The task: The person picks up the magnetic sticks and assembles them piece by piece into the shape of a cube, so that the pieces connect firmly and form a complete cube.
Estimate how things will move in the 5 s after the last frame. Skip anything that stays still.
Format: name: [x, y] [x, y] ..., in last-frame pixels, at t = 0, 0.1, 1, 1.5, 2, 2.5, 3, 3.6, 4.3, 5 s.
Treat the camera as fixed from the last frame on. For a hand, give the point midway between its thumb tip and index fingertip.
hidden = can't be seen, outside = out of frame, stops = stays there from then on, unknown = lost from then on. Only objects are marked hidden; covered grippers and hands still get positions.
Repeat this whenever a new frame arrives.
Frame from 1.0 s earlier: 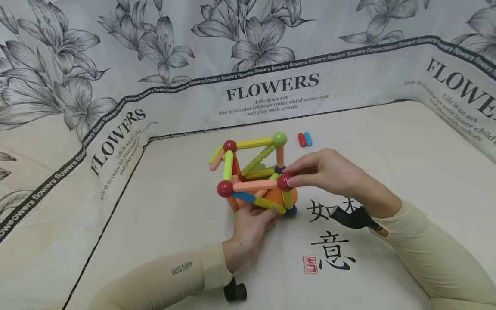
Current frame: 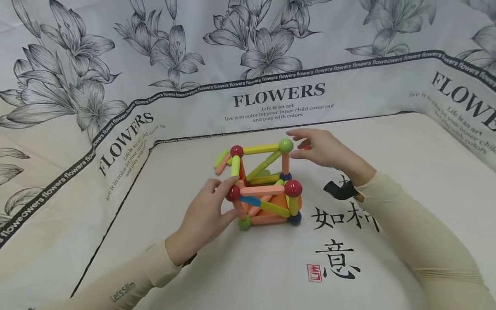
magnetic stick cube frame: [264, 185] [264, 186] [257, 181] [258, 184] [253, 184] [258, 183] [259, 184] [257, 184] stops
long yellow magnetic stick: [275, 208] [275, 208] [245, 200] [237, 196] [236, 196] [236, 196] [236, 196] hidden hidden hidden
long salmon-pink magnetic stick: [223, 164] [223, 164] hidden hidden hidden hidden [207, 149] [263, 191] [265, 195] [258, 194]
left hand: [249, 195] [251, 195] [237, 169] [238, 157] [228, 178] [228, 172] [212, 160] [257, 193] [246, 200] [249, 198]
right hand: [296, 145] [293, 144] [294, 165] [285, 190] [289, 189] [291, 191] [290, 190] [293, 191] [293, 190] [278, 193]

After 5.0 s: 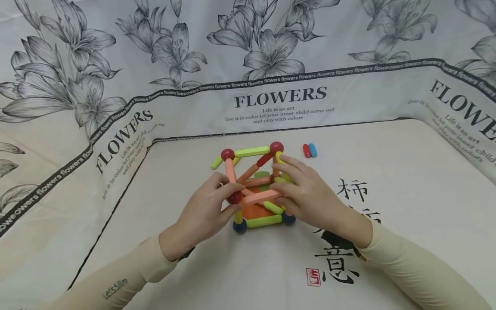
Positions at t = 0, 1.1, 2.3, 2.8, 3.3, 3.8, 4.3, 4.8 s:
short blue magnetic stick: [313, 150] [313, 150] [317, 147] [269, 195] [251, 220] [247, 219] [253, 219] [253, 219]
left hand: [251, 200] [225, 168] [248, 196] [245, 195] [244, 193] [245, 193] [220, 169] [227, 171]
right hand: [280, 196] [313, 163] [329, 153] [286, 201] [273, 218] [266, 219] [290, 181] [297, 191]

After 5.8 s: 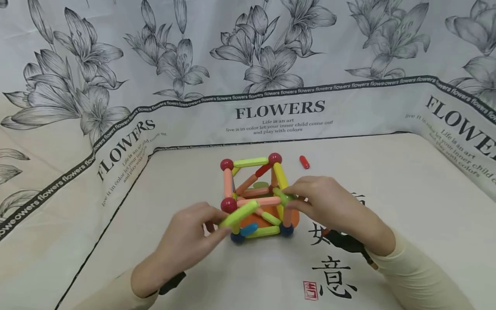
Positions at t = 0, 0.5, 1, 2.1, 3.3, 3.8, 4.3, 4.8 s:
long lime-green magnetic stick: [239, 214] [270, 217] [269, 213] [264, 211] [256, 214] [256, 216] [277, 217] [311, 192]
left hand: [238, 222] [268, 226] [266, 227] [266, 221] [260, 223] stops
right hand: [290, 202] [290, 200] [288, 201] [279, 204] [274, 205] [272, 206] [286, 215] [325, 198]

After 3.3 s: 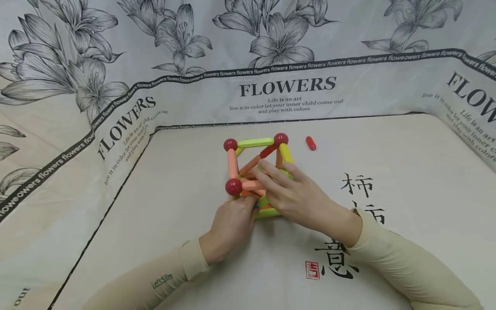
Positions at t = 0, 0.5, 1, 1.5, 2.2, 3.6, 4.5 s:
long lime-green magnetic stick: [263, 201] [263, 202] [292, 207] [324, 179] [303, 215] [277, 200] [273, 198]
right hand: [280, 190] [278, 191] [294, 202] [335, 184] [314, 212] [305, 186] [301, 186]

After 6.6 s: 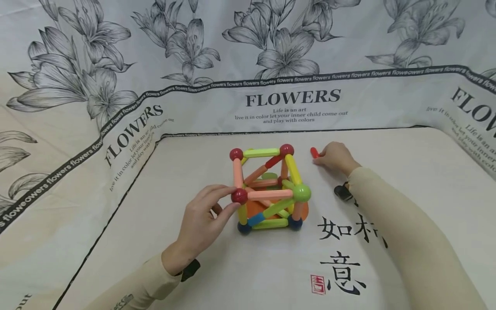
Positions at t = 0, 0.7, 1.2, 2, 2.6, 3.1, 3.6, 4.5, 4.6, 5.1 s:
short red magnetic stick: [315, 153] [304, 147] [269, 151] [253, 181] stops
long yellow magnetic stick: [245, 160] [245, 160] [245, 160] [245, 160] [245, 160] [250, 157] [251, 112] [299, 154] [299, 154] [303, 152]
left hand: [246, 198] [245, 198] [246, 198] [239, 185] [241, 158] [252, 160] [251, 127] [286, 168] [285, 168] [289, 163]
right hand: [325, 162] [313, 155] [285, 151] [273, 171] [318, 147] [323, 148] [319, 147] [322, 148] [321, 148] [315, 146]

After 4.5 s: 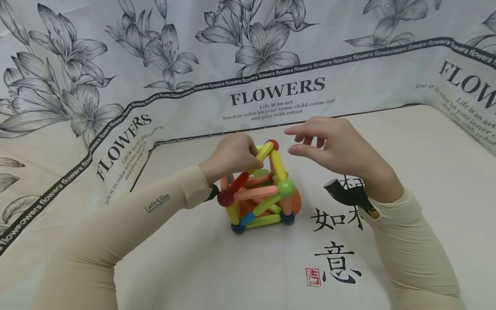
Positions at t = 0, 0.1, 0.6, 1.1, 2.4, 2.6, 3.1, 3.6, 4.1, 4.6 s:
long yellow magnetic stick: [263, 152] [264, 153] [265, 150] [254, 159] [252, 158] [255, 157] [263, 139] [230, 156] [240, 164] [241, 166]
left hand: [266, 165] [266, 166] [269, 160] [265, 160] [261, 162] [264, 162] [235, 173] [231, 184] [234, 185] [236, 184]
right hand: [295, 143] [294, 143] [289, 141] [268, 156] [278, 144] [277, 148] [284, 123] [254, 151] [258, 161] [256, 163]

